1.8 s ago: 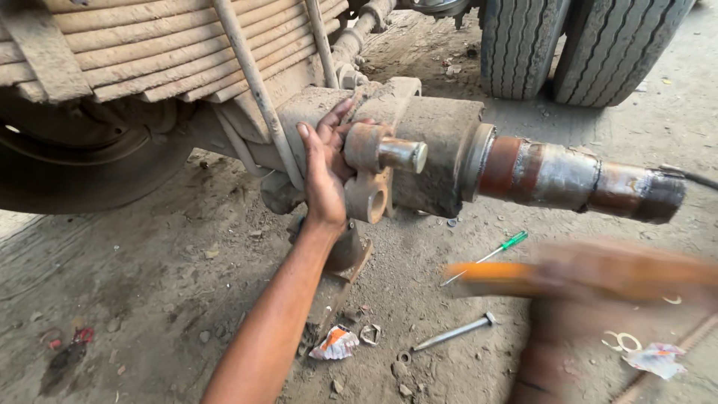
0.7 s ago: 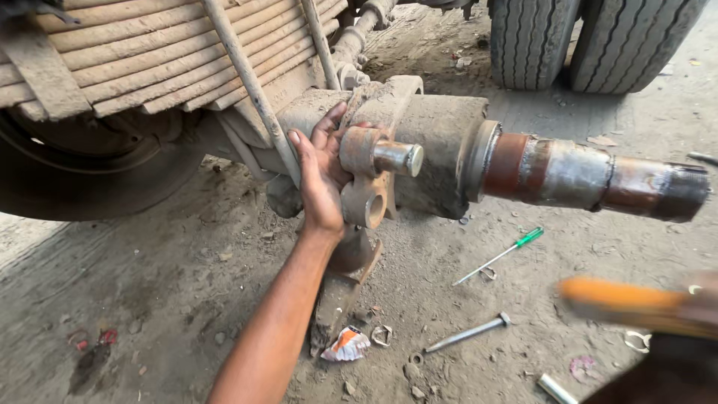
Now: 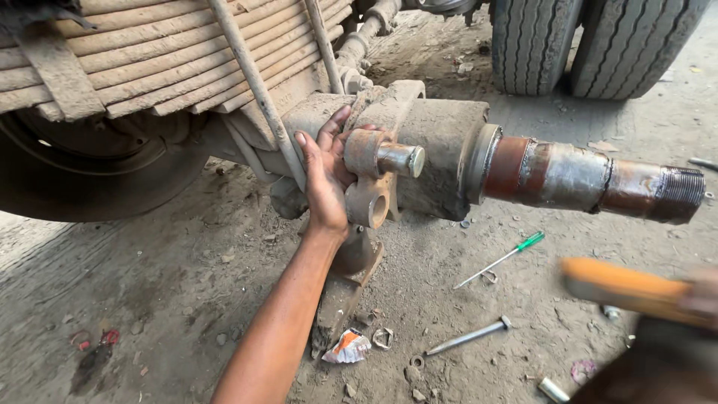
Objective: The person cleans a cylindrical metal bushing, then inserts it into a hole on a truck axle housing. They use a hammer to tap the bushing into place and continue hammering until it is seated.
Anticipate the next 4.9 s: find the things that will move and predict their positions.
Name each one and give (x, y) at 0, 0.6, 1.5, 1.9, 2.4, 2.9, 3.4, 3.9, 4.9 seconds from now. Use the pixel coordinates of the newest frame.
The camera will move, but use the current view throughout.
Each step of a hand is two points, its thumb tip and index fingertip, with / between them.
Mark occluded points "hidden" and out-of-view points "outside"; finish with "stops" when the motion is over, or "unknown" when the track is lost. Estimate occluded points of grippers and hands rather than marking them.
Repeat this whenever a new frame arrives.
sledge hammer with orange handle: (679, 299) (519, 256) (458, 301) (470, 307) (493, 306) (472, 302) (488, 299) (405, 257) (404, 241)
left hand: (294, 137)/(347, 109) (281, 142)/(340, 118) (254, 182)/(319, 171) (261, 186)/(332, 161) (247, 185)/(326, 162) (248, 175)/(326, 163) (274, 147)/(313, 130) (301, 145)/(334, 127) (297, 145)/(332, 126)
right hand: (572, 254)/(513, 263) (540, 260)/(483, 264) (471, 315)/(433, 308) (483, 329)/(440, 313) (510, 330)/(454, 313) (487, 320)/(440, 315) (455, 293)/(457, 289) (400, 248)/(412, 239) (392, 254)/(411, 239)

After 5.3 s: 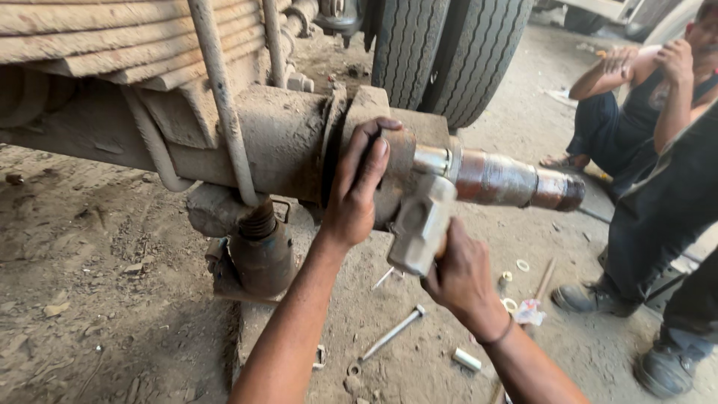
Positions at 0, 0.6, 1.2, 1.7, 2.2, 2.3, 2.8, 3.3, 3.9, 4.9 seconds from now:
sledge hammer with orange handle: (426, 233) (427, 295) (445, 266) (428, 258) (442, 270) (434, 231) (439, 262) (451, 274) (464, 263) (477, 366)
left hand: (377, 145)/(397, 130) (375, 146)/(395, 131) (380, 152)/(399, 134) (381, 150)/(399, 132) (379, 148)/(397, 129) (381, 148)/(398, 130) (375, 147)/(394, 129) (348, 147)/(387, 132) (335, 142)/(379, 125) (417, 179)/(421, 172)
right hand: (414, 263)/(436, 242) (415, 296)/(434, 267) (429, 265)/(449, 247) (418, 254)/(439, 236) (426, 248)/(448, 236) (431, 240)/(452, 229) (422, 269)/(445, 243) (435, 279)/(448, 261) (434, 253)/(459, 241) (490, 336)/(488, 343)

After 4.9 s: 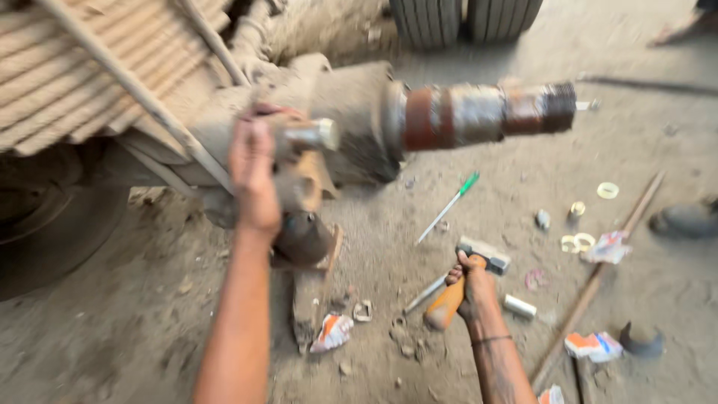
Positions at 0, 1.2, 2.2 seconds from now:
sledge hammer with orange handle: (464, 278) (377, 310) (377, 310)
left hand: (257, 130)/(277, 114) (180, 145)/(195, 152) outside/(95, 100)
right hand: (463, 254)/(462, 261) (305, 305)/(305, 310) (368, 269)/(363, 258)

